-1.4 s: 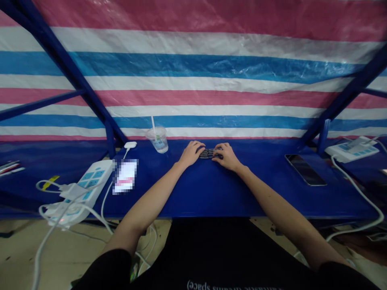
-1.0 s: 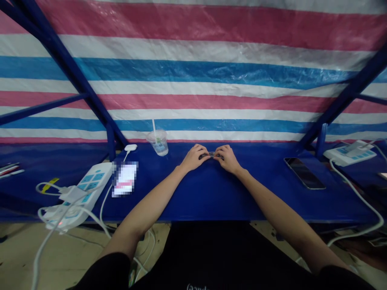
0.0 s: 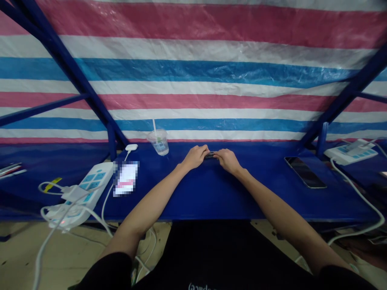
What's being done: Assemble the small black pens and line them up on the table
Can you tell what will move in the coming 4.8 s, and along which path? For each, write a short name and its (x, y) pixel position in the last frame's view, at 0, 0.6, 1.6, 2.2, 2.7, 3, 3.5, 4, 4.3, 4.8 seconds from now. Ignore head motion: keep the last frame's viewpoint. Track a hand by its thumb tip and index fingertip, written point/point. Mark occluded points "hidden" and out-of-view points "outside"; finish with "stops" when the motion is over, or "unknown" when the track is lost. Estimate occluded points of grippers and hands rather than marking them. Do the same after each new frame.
left hand: (208, 151)/(208, 154) (210, 155)/(210, 156) stops

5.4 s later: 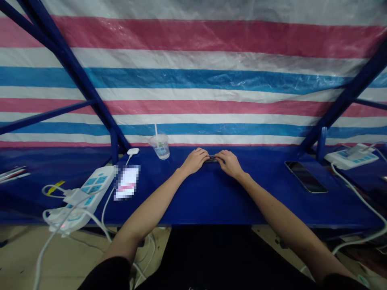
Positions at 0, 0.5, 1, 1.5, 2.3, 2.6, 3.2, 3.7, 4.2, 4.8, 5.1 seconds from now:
left hand: (209, 157)/(210, 158) (205, 154)/(206, 154) (212, 160)/(211, 160) (213, 160)/(212, 156) (211, 159)/(211, 159) (211, 160)/(210, 159) (211, 158)/(211, 158) (207, 153)/(206, 153) (208, 155)/(207, 154) (202, 153)/(203, 152) (207, 157)/(207, 151)
right hand: (217, 158)/(213, 158) (223, 153)/(219, 153) (215, 159)/(213, 160) (216, 159)/(214, 159) (218, 159)/(216, 159) (217, 160)/(216, 160) (215, 158)/(219, 158) (229, 143)/(219, 150) (228, 146)/(221, 153) (223, 152)/(220, 150) (217, 158)/(218, 150)

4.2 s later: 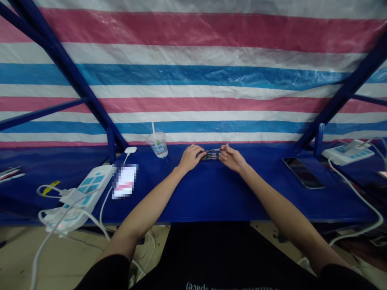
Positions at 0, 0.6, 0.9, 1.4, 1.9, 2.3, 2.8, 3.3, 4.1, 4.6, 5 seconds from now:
left hand: (206, 152)/(205, 152) (200, 151)/(201, 150) (205, 155)/(205, 149) (208, 163)/(208, 154) (209, 164)/(209, 155) (208, 160)/(210, 155) (207, 155)/(206, 154) stops
right hand: (226, 143)/(219, 151) (221, 150)/(218, 148) (215, 156)/(216, 148) (214, 162)/(212, 154) (212, 166)/(212, 159) (212, 165)/(211, 164) (217, 155)/(212, 154) (212, 157)/(210, 156) stops

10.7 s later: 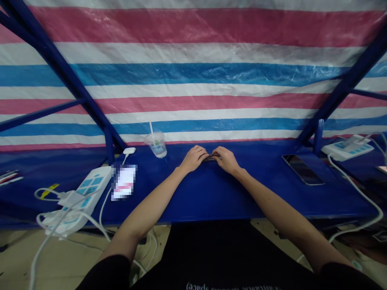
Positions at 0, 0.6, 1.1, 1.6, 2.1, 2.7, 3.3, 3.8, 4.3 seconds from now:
left hand: (209, 156)/(209, 155) (208, 155)/(209, 156) (206, 152)/(205, 152) (205, 151)/(205, 151) (205, 152)/(204, 152) (202, 151)/(203, 150) stops
right hand: (214, 156)/(212, 156) (214, 155)/(212, 156) (216, 147)/(217, 148) (225, 140)/(220, 147) (224, 141)/(221, 147) (221, 144)/(220, 146) (222, 150)/(219, 149) (219, 152)/(217, 150) (212, 159)/(212, 159)

